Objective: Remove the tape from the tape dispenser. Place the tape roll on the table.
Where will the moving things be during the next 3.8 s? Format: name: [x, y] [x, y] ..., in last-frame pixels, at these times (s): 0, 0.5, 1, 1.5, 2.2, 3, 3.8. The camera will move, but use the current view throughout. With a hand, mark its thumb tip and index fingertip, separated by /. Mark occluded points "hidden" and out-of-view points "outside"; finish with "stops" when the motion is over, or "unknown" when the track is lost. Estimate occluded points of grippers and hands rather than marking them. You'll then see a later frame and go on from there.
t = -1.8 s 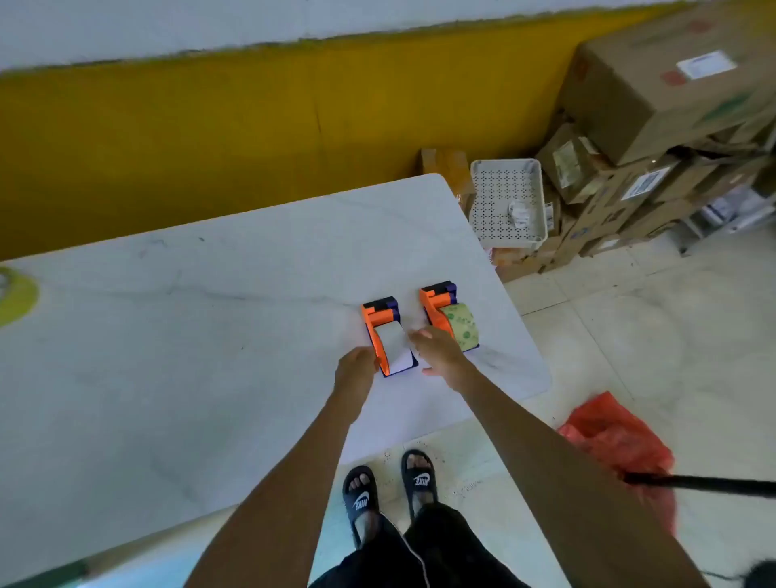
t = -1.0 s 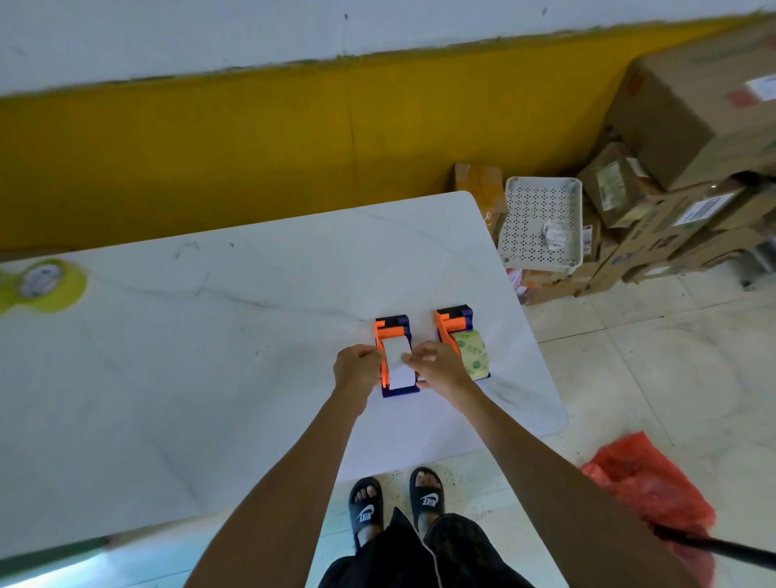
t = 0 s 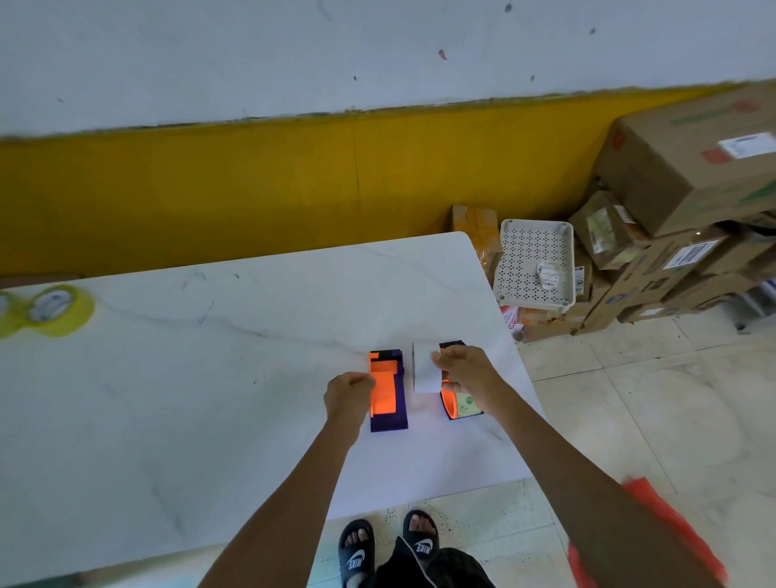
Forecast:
white tape roll: [426, 367] [419, 358] [366, 347] [105, 382] [7, 314] [72, 291] [119, 288]
left hand: [370, 382]/[376, 380] [381, 405]/[388, 407] [272, 359]/[282, 362] outside outside [57, 287]/[63, 291] [122, 297]/[130, 294]
right hand: [431, 355]/[437, 365] [425, 346]/[429, 358] [367, 337]/[373, 345] [101, 369]/[108, 378] [6, 298]/[4, 304] [74, 281]/[73, 288] [140, 276]/[150, 281]

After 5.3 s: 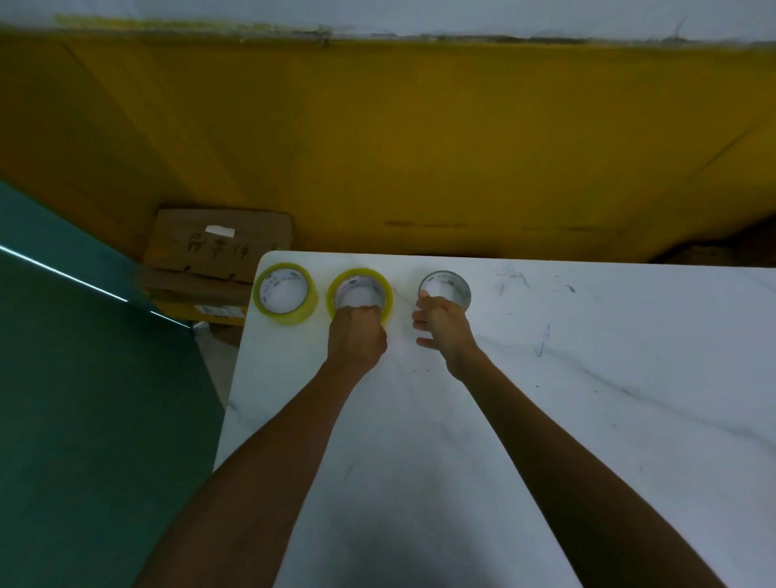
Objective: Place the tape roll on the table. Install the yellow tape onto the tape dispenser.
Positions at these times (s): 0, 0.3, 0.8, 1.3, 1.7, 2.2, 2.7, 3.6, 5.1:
yellow tape roll: [360, 297] [359, 290] [401, 260] [433, 315] [558, 422] outside outside outside outside
left hand: [375, 321]/[374, 313] [379, 308]/[369, 303] [401, 250]/[410, 272] [425, 302]/[436, 331] [586, 436]/[583, 435] outside outside outside outside
right hand: [423, 292]/[418, 304] [421, 286]/[421, 298] [414, 241]/[404, 251] [453, 307]/[435, 313] [605, 420]/[573, 407] outside outside outside outside

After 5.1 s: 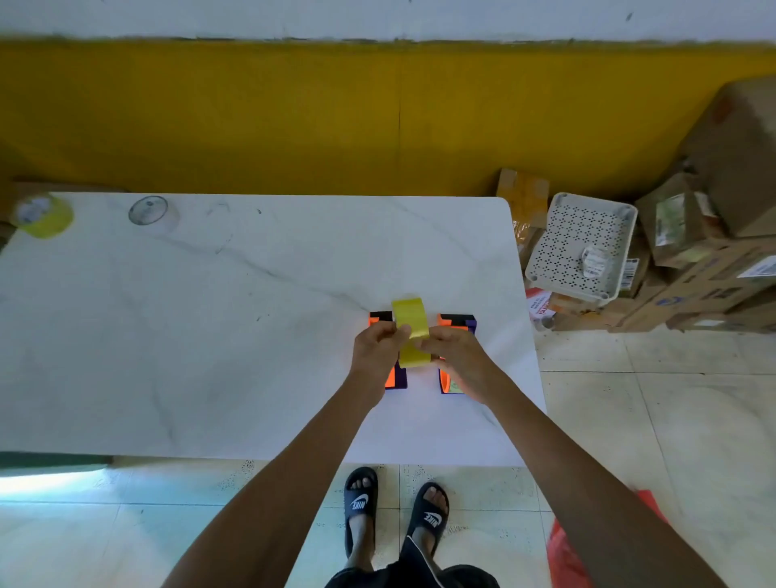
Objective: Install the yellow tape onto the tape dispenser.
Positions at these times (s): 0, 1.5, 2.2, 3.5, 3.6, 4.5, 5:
orange and blue tape dispenser: [386, 352] [386, 352] [386, 352] [380, 355] [380, 353] [383, 369] [383, 371]
yellow tape roll: [411, 332] [405, 354] [411, 340] [383, 362] [377, 366] [373, 381] [370, 384]
left hand: [414, 328]/[410, 339] [402, 366]/[399, 335] [393, 341]/[402, 326] [358, 335]/[369, 357] [358, 338]/[367, 363] [362, 371]/[355, 383] [360, 375]/[357, 388]
right hand: [414, 345]/[418, 354] [398, 341]/[412, 353] [433, 313]/[426, 326] [369, 349]/[396, 357] [367, 358]/[391, 367] [377, 345]/[379, 351] [379, 349]/[391, 363]

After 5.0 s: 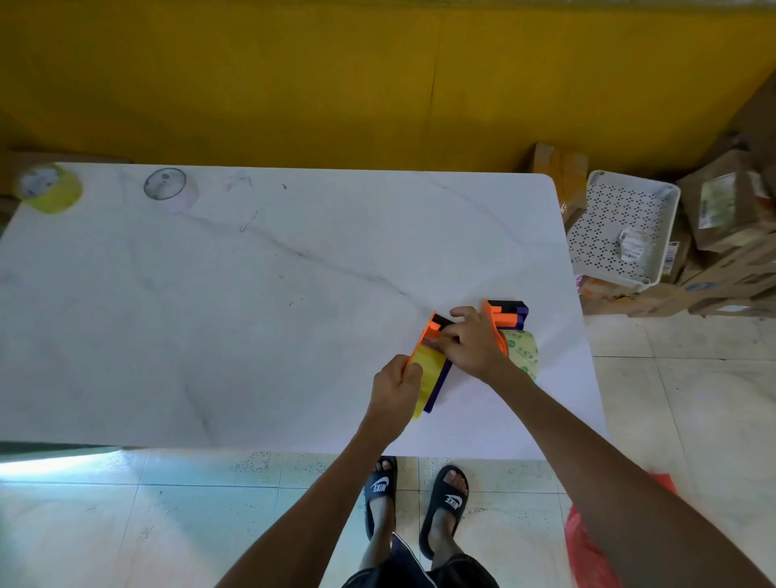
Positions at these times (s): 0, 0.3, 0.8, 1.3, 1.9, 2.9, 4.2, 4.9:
orange and blue tape dispenser: [430, 361] [430, 363] [429, 363] [425, 360] [427, 366] [425, 363] [411, 135] [480, 75]
yellow tape roll: [426, 377] [427, 378] [426, 377] [419, 370] [418, 369] [414, 368] [355, 184] [408, 142]
left hand: [414, 367]/[412, 381] [415, 369]/[411, 385] [415, 361]/[409, 381] [406, 360]/[403, 377] [408, 361]/[407, 374] [418, 338]/[393, 369] [299, 104]/[294, 164] [324, 17]/[305, 103]
right hand: [429, 338]/[439, 353] [432, 343]/[441, 348] [449, 334]/[450, 341] [447, 332]/[449, 336] [448, 334]/[452, 340] [455, 332]/[458, 335] [587, 40]/[602, 70] outside

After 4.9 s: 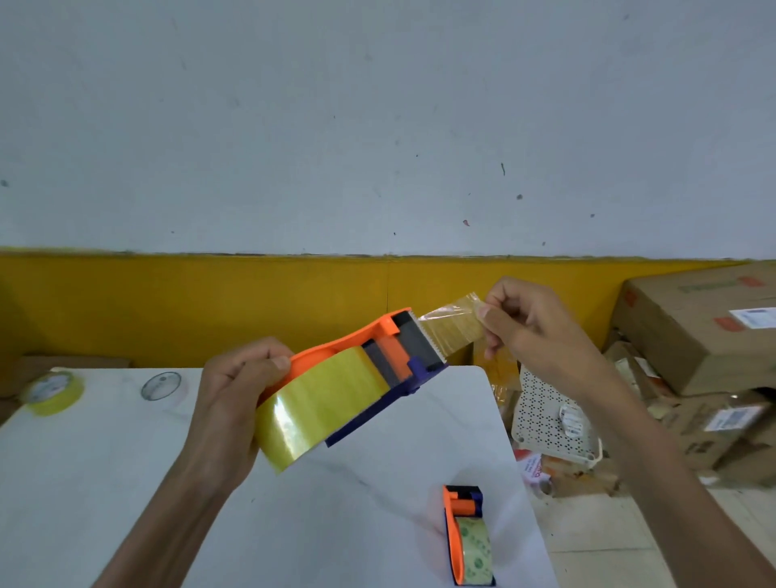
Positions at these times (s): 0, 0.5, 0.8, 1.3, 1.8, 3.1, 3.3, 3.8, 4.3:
orange and blue tape dispenser: [358, 370] [403, 384] [421, 433] [446, 451] [439, 399] [433, 322] [427, 348] [385, 485] [385, 521]
yellow tape roll: [319, 407] [349, 430] [371, 463] [406, 466] [390, 423] [388, 355] [393, 381] [375, 491] [381, 530]
left hand: [284, 362]/[273, 396] [314, 368]/[315, 388] [335, 390]/[354, 425] [352, 418]/[398, 445] [365, 421]/[393, 400] [386, 342]/[378, 301] [412, 378]/[395, 353] [397, 489]/[379, 491] [398, 528]/[384, 532]
right hand: [478, 306]/[490, 325] [477, 298]/[483, 314] [471, 344]/[476, 353] [508, 375]/[515, 384] [496, 369]/[500, 377] [480, 307]/[436, 299] [455, 326]/[425, 316] [397, 465]/[378, 478] [389, 505]/[384, 536]

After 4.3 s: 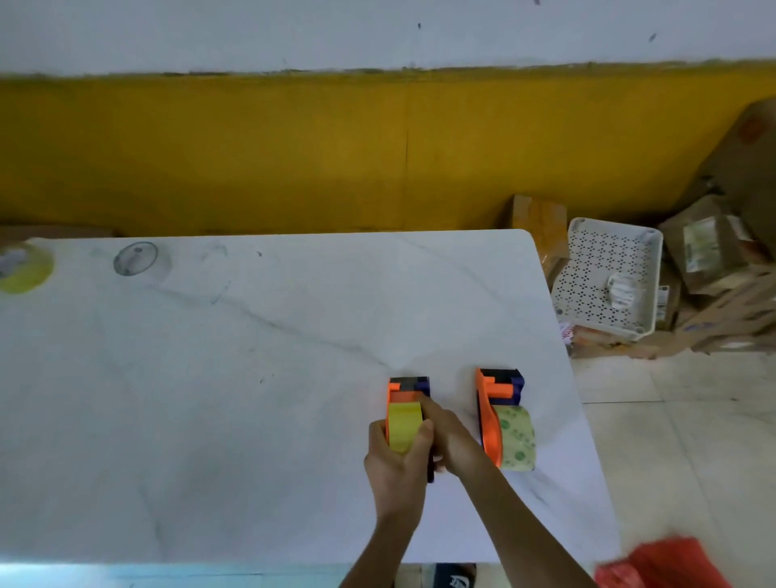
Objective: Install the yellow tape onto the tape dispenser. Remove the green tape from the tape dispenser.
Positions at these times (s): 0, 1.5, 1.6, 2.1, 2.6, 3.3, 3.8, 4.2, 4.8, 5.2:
orange and blue tape dispenser: [498, 415] [498, 415] [498, 415] [498, 415] [506, 433] [513, 447] [508, 436] [511, 444] [481, 446] [481, 446]
yellow tape roll: [405, 427] [405, 433] [404, 432] [408, 450] stops
green patterned tape roll: [515, 438] [515, 438] [515, 438] [515, 438] [518, 449] [530, 419] [576, 413] [558, 396] [216, 353] outside
left hand: [425, 425]/[409, 430] [433, 418]/[404, 428] [435, 417]/[400, 426] [414, 395]/[395, 370] [493, 451]/[495, 433] [495, 412]/[512, 417] [499, 448]/[499, 425] [493, 457]/[503, 445] [177, 339]/[217, 342] outside
right hand: [414, 395]/[409, 428] [450, 396]/[446, 416] [449, 398]/[450, 409] [515, 425]/[533, 422] [516, 436]/[520, 453] [533, 407]/[535, 415] [584, 396]/[585, 409] [567, 378]/[564, 395] [224, 322]/[240, 340] outside

